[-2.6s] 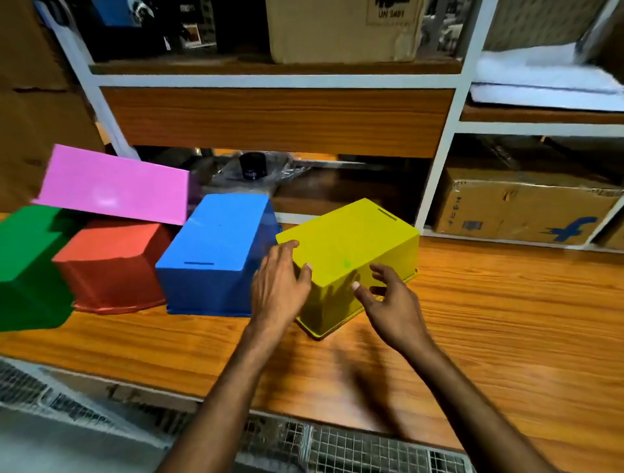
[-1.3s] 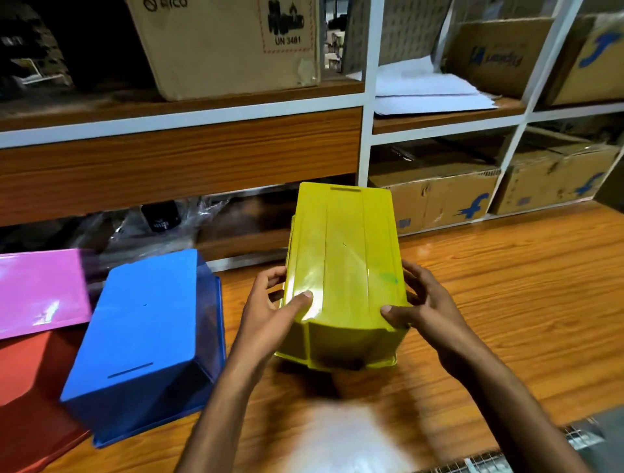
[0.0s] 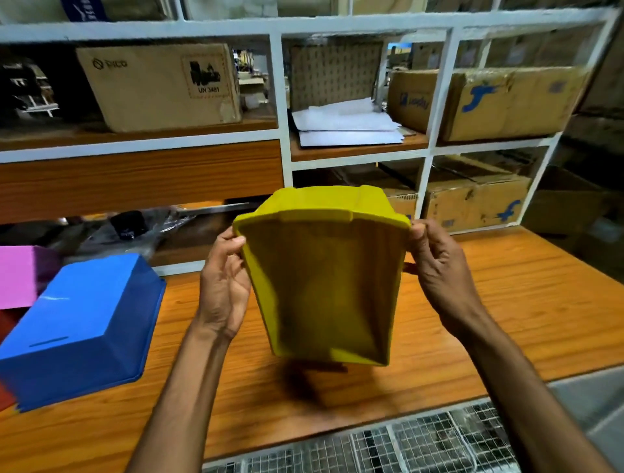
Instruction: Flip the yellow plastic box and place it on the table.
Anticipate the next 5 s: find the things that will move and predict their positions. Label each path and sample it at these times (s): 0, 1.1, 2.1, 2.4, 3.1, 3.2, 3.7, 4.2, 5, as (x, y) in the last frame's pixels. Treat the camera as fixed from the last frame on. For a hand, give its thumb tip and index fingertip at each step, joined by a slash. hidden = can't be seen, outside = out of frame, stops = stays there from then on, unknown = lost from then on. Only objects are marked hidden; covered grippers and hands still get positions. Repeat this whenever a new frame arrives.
yellow plastic box: (324, 273) (345, 308) outside outside (567, 281) (554, 274) (530, 269) (514, 264) (500, 254)
left hand: (239, 239)/(252, 225) (284, 305)/(278, 286) outside outside (567, 260)/(549, 244) (560, 260)/(542, 244) (549, 257)/(533, 245) (539, 247)/(519, 236) (529, 235)/(511, 228)
right hand: (404, 231)/(393, 229) (410, 334)/(413, 279) outside outside outside outside (621, 246)/(604, 228) (605, 244)/(585, 228) (592, 228)/(579, 218)

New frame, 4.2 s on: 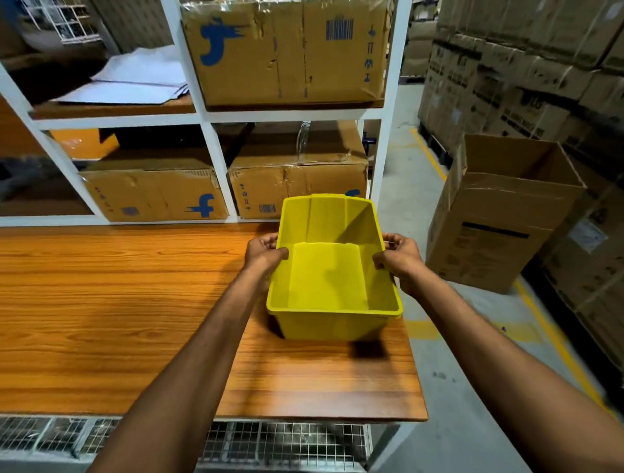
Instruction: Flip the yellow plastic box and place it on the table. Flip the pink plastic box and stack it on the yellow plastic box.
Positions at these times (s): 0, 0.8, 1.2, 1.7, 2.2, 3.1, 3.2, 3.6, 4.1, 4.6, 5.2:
yellow plastic box: (331, 268) (333, 253) (336, 250) (336, 250) (336, 250) hidden hidden hidden hidden hidden hidden
left hand: (286, 258)/(282, 240) (297, 240)/(291, 227) (283, 240)/(271, 223) (180, 425)/(158, 379) outside outside outside outside outside outside outside
right hand: (376, 267)/(376, 241) (377, 243)/(383, 226) (380, 243)/(379, 221) (242, 407)/(232, 361) outside outside outside outside outside outside outside

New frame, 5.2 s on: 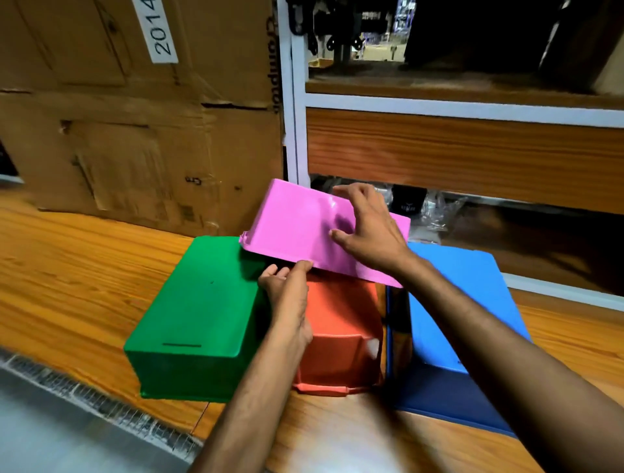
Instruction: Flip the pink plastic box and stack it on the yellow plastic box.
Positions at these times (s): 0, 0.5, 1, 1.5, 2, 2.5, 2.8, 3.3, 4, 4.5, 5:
pink plastic box: (325, 232) (325, 233) (318, 201) (353, 187) (376, 166) (369, 135) (409, 215) (388, 210) (414, 212) (533, 254) outside
left hand: (309, 264)/(283, 262) (302, 263)/(293, 261) (293, 224)/(270, 210) (304, 188)/(295, 161) (338, 153)/(312, 141) (298, 159)/(328, 169) (321, 147)/(349, 181) (337, 224)/(329, 203) (353, 263)/(343, 201) (463, 294)/(474, 208) outside
right hand: (334, 236)/(335, 194) (332, 237)/(331, 192) (357, 192)/(359, 153) (411, 182)/(433, 148) (437, 206)/(471, 153) (515, 149)/(490, 164) (547, 140)/(506, 183) (502, 187)/(487, 168) (536, 273)/(551, 193) outside unknown

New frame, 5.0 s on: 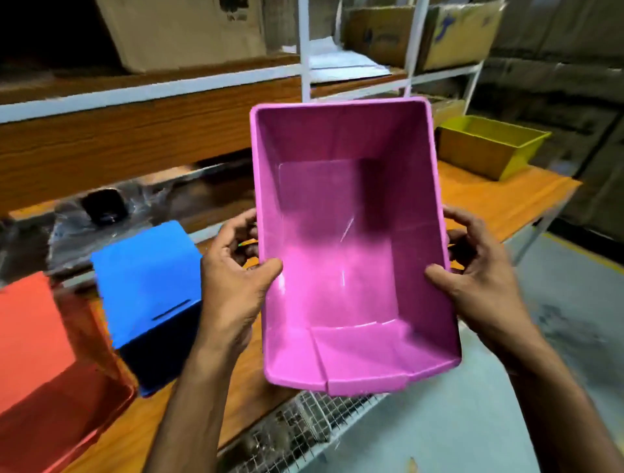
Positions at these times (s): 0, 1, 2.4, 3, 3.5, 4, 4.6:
pink plastic box: (351, 244) outside outside (579, 67) (534, 89) (523, 107) (520, 110)
left hand: (276, 269)/(267, 213) (583, 242)/(595, 216) (618, 109)/(617, 89) (538, 77)/(529, 65) (497, 96)/(489, 92) (494, 117)/(480, 111) (492, 120)/(479, 112)
right hand: (424, 270)/(435, 209) outside outside (579, 75)/(573, 60) (534, 91)/(529, 81) (527, 109)/(516, 102) (521, 117)/(513, 106)

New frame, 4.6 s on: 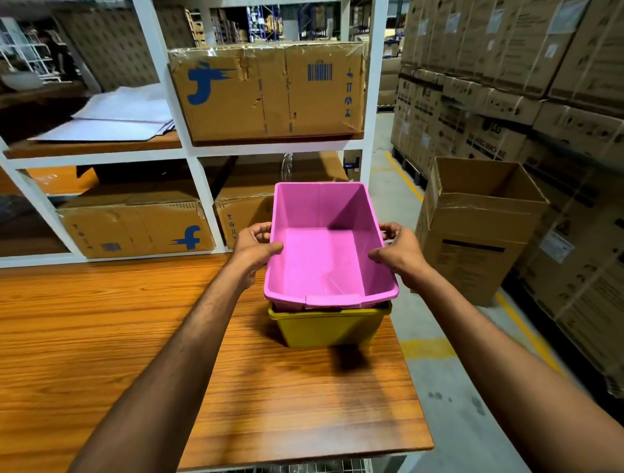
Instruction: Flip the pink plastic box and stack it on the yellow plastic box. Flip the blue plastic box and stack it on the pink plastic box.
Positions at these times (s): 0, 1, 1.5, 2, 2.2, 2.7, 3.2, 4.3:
pink plastic box: (328, 249) (324, 259) (325, 260) (323, 262) (323, 262) (323, 262) hidden hidden
left hand: (281, 248)/(275, 227) (280, 260)/(278, 242) (282, 253)/(274, 239) (267, 231)/(263, 233) (246, 260)/(252, 266) outside/(120, 470) outside outside
right hand: (371, 257)/(378, 230) (375, 263)/(369, 256) (369, 257)/(372, 247) (379, 221)/(374, 227) (351, 251)/(342, 258) (212, 426)/(205, 434) outside outside

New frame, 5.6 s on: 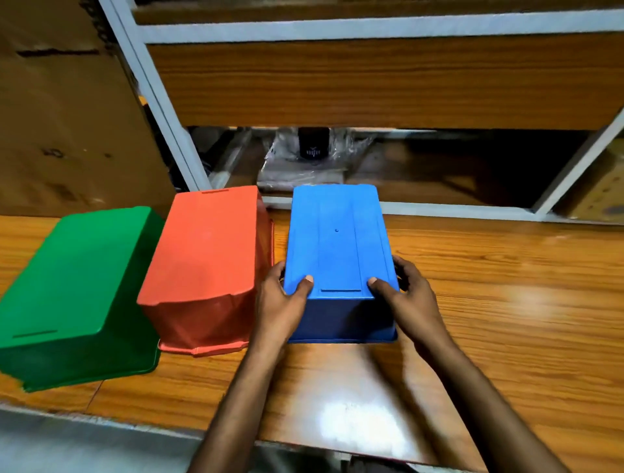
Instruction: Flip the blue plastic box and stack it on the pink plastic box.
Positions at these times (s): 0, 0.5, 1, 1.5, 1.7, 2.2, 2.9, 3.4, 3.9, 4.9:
blue plastic box: (339, 261) (366, 228) (388, 227) (397, 236) (390, 245) (388, 256) (409, 289) (438, 327) outside hidden
left hand: (309, 280)/(304, 267) (317, 259)/(303, 232) (299, 206)/(307, 201) (340, 156)/(338, 143) (341, 189)/(335, 182) (334, 249)/(322, 228) (336, 271)/(337, 253) (363, 300)/(361, 260) (577, 381)/(570, 326) unknown
right hand: (372, 281)/(386, 255) (407, 266)/(426, 231) (491, 264)/(473, 208) (517, 251)/(511, 166) (479, 259)/(479, 208) (464, 282)/(476, 240) (486, 304)/(502, 250) (531, 399)/(560, 327) outside unknown

